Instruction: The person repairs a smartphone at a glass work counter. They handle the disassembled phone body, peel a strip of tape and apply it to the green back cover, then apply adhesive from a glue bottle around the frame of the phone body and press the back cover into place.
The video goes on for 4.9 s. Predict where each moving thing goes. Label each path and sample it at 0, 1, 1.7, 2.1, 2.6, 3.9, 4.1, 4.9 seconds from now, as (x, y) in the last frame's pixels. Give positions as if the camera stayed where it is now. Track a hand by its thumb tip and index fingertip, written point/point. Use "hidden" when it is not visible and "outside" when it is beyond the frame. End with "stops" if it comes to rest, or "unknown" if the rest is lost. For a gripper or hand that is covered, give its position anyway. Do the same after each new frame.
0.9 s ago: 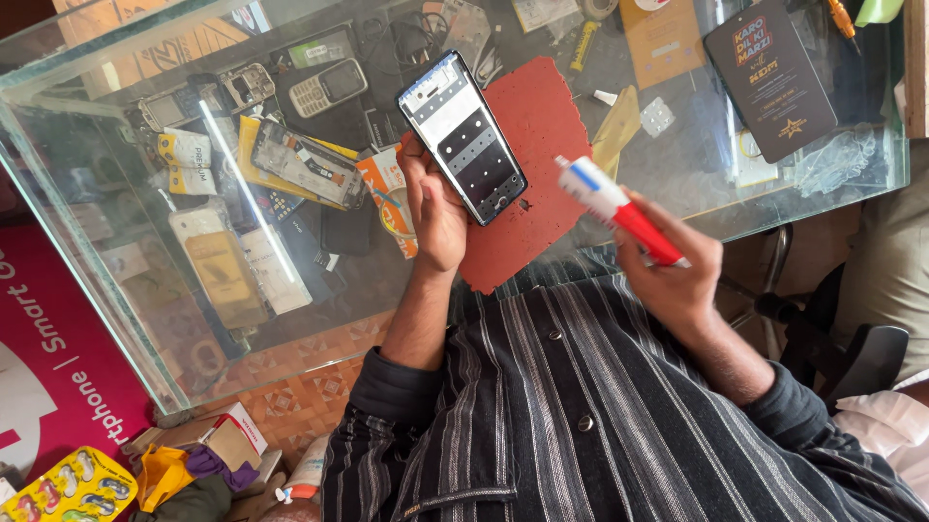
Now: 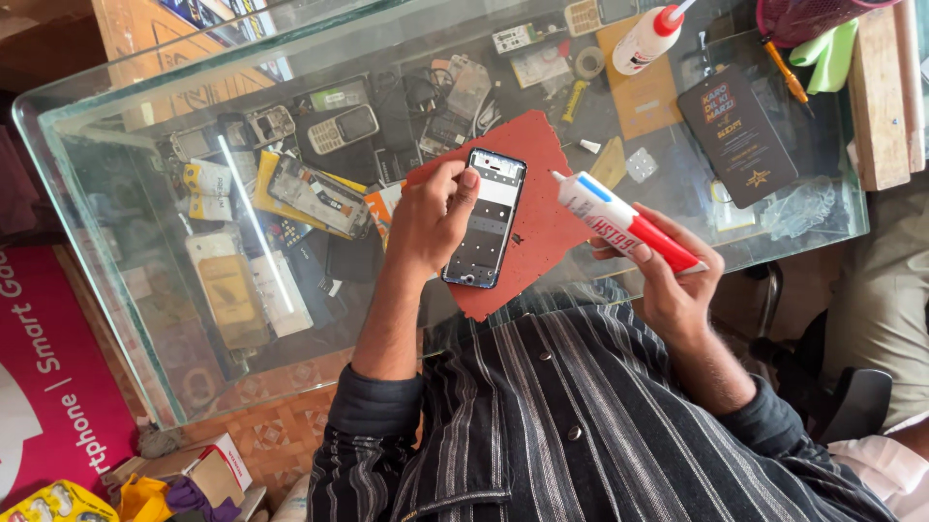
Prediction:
red and white glue tube: (627, 223) (490, 281) (513, 297) (513, 298) (513, 296) (617, 262) (788, 160) (820, 113)
small white nozzle cap: (589, 145) (592, 154) (580, 286) (578, 286) (576, 285) (652, 207) (809, 127) (765, 70)
left hand: (473, 174)/(466, 178) (528, 278)/(493, 280) (528, 298)/(501, 285) (528, 295)/(502, 286) (525, 290)/(494, 287) (595, 332)/(592, 227) (525, 287)/(522, 237) (424, 298)/(423, 274)
right hand: (638, 246)/(634, 206) (595, 162)/(594, 148) (586, 286)/(585, 278) (583, 286)/(583, 277) (575, 286)/(578, 273) (597, 261)/(617, 215) (754, 195)/(809, 120) (699, 168)/(781, 98)

